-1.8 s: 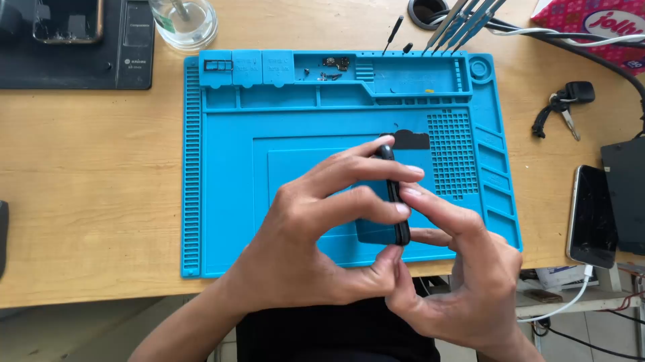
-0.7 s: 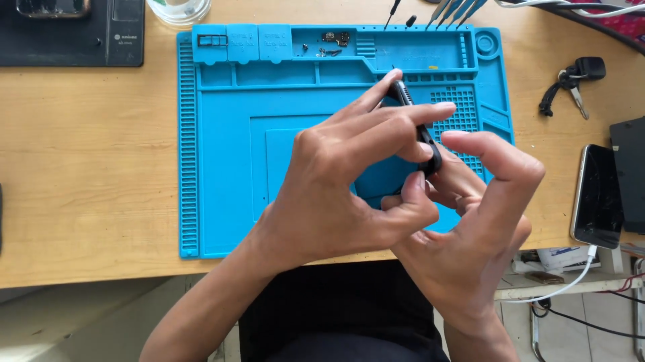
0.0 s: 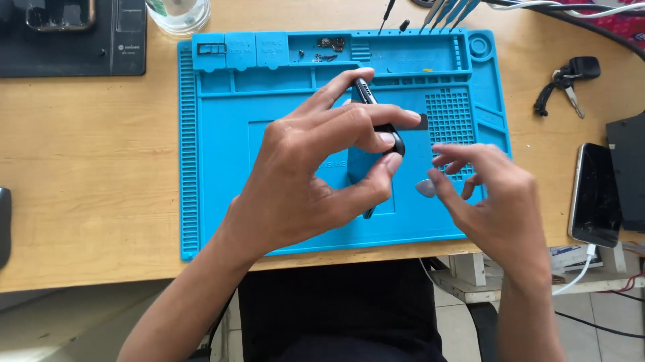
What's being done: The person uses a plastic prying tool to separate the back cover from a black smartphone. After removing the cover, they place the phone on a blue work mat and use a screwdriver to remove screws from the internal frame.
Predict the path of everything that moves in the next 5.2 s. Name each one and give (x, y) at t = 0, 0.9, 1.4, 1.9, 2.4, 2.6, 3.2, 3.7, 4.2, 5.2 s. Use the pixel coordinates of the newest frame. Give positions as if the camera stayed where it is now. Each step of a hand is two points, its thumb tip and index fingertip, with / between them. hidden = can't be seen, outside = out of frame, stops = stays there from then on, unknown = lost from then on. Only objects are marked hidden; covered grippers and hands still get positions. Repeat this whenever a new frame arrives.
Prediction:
black smartphone: (373, 143) (371, 144) (390, 145) (384, 137) (384, 139) (388, 139) (383, 134) (392, 138) (376, 130) (374, 136)
light gray prying pick: (426, 188) (438, 198) (419, 189) (410, 192) (403, 195) (400, 196) (400, 193) (407, 186) (400, 188) (399, 191)
left hand: (395, 155)/(385, 157) (405, 130)/(405, 116) (428, 137)/(417, 136) (418, 120)/(416, 118) (423, 119)/(407, 127) (426, 119)/(406, 128) (419, 110)/(400, 119) (431, 121)/(420, 122) (407, 102)/(389, 108) (377, 94)/(355, 103)
right hand: (432, 173)/(435, 152) (444, 203)/(440, 202) (410, 185)/(426, 198) (403, 167)/(406, 180) (398, 187)/(398, 195) (397, 193)/(398, 199) (396, 195)/(401, 202) (401, 192)/(407, 197) (395, 189)/(398, 193) (391, 196)/(399, 202)

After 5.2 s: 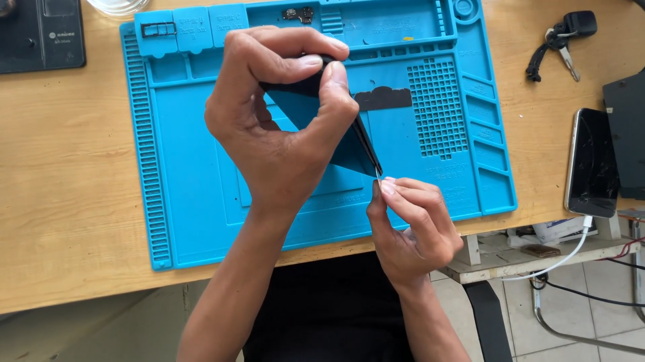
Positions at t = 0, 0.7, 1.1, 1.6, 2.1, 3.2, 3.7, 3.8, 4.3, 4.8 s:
black smartphone: (338, 123) (326, 113) (329, 112) (338, 114) (336, 107) (337, 113) (370, 151) (372, 163) (362, 183) (345, 208)
light gray prying pick: (379, 179) (380, 163) (381, 162) (387, 161) (380, 158) (382, 172) (468, 172) (458, 191) (399, 246) (424, 254)
left hand: (339, 70)/(309, 83) (328, 62)/(300, 76) (334, 64)/(307, 74) (354, 70)/(329, 76) (338, 38)/(316, 57) (355, 67)/(328, 80) (427, 188)/(422, 181) (417, 210)/(414, 201) (385, 245)/(369, 124) (389, 251)/(352, 143)
right hand: (373, 184)/(382, 191) (378, 167)/(382, 166) (380, 166)/(382, 169) (384, 171)/(392, 172) (379, 162)/(380, 165) (378, 169)/(382, 176) (463, 174)/(473, 179) (459, 194)/(461, 190) (406, 247)/(402, 242) (427, 259)/(425, 246)

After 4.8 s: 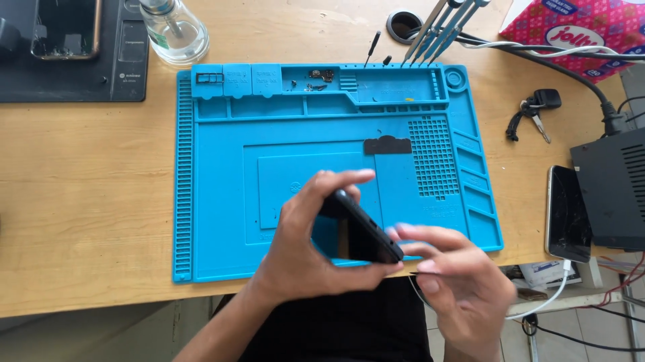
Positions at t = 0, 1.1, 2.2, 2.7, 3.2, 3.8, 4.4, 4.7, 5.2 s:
black smartphone: (361, 229) (365, 286) (378, 290) (389, 298) (386, 295) (388, 295) (389, 293) (394, 303) (398, 304)
light gray prying pick: (423, 274) (421, 305) (407, 314) (414, 317) (402, 330) (396, 331) (397, 322) (402, 326) (392, 240)
left hand: (395, 267)/(369, 177) (342, 341)/(408, 260) (366, 320)/(416, 271) (386, 333)/(425, 278) (377, 329)/(419, 279) (374, 323)/(419, 274) (392, 324)/(421, 277) (400, 346)/(423, 286) (396, 346)/(423, 287)
right hand: (426, 278)/(424, 267) (427, 339)/(427, 308) (422, 340)/(413, 322) outside/(412, 324) (417, 348)/(408, 329) (401, 332)/(410, 335) (421, 358)/(400, 323) (422, 354)/(407, 341) (418, 357)/(416, 348)

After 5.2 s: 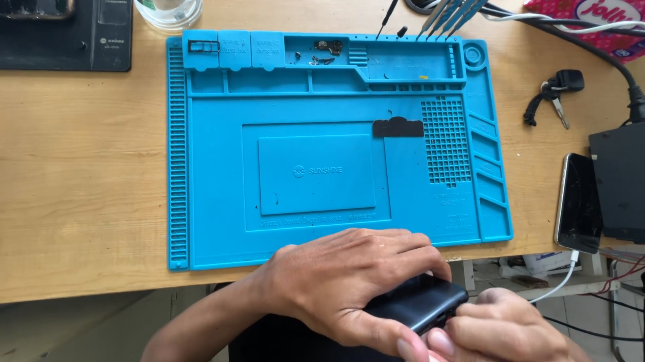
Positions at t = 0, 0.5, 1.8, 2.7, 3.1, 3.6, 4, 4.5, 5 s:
black smartphone: (418, 304) (352, 279) (364, 268) (289, 303) (286, 319) (357, 304) (366, 309) (378, 305) (375, 315)
light gray prying pick: (410, 233) (400, 191) (403, 186) (407, 192) (405, 199) (421, 310) (407, 306) (403, 302) (407, 305)
left hand: (422, 355)/(442, 283) (309, 352)/(390, 253) (357, 356)/(388, 225) (139, 338)/(242, 299) (119, 359)/(229, 321) outside outside outside (276, 352)/(300, 361)
right hand: (430, 351)/(430, 344) (402, 201)/(407, 193) (393, 285)/(394, 252) (411, 209)/(403, 192) (409, 206)/(416, 200) (417, 330)/(419, 302) (402, 333)/(407, 306) (402, 325)/(398, 303) (405, 311)/(401, 301)

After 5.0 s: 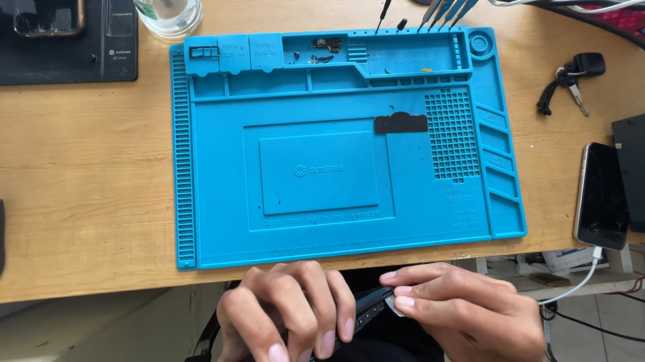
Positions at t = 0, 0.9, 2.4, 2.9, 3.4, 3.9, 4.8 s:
black smartphone: (358, 315) (336, 321) (368, 270) (372, 276) (371, 272) (353, 253) (366, 271)
light gray prying pick: (394, 305) (395, 300) (388, 305) (379, 320) (379, 316) (390, 249) (402, 178)
left hand: (256, 349)/(282, 358) (256, 345)/(285, 343) (313, 347)/(405, 234) (349, 361)/(412, 251) (339, 356)/(409, 241) (315, 306)/(390, 214) (329, 356)/(393, 232)
right hand: (401, 310)/(396, 300) (394, 309)/(394, 299) (416, 332)/(389, 308) (414, 349)/(384, 321) (419, 349)/(386, 320) (408, 184)/(405, 174) (349, 332)/(393, 277)

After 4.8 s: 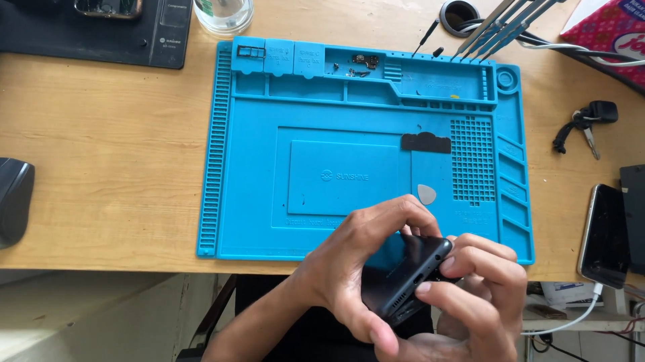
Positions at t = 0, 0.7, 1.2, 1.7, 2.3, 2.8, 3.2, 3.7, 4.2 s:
black smartphone: (405, 279) (465, 242) (395, 251) (381, 234) (386, 228) (387, 225) (394, 232) (385, 208) (333, 182)
left hand: (385, 351)/(431, 245) (312, 304)/(299, 268) (436, 292)/(401, 200) (419, 273)/(400, 205) (430, 298)/(379, 174) (410, 301)/(390, 186) (402, 300)/(399, 195) (400, 259)/(391, 189) (308, 212)/(356, 168)
right hand: (381, 336)/(424, 288) (531, 285)/(562, 265) (467, 286)/(479, 264) (451, 285)/(457, 257) (432, 301)/(427, 223) (407, 286)/(399, 235) (410, 283)/(406, 232) (410, 250)/(399, 200) (411, 231)/(410, 218)

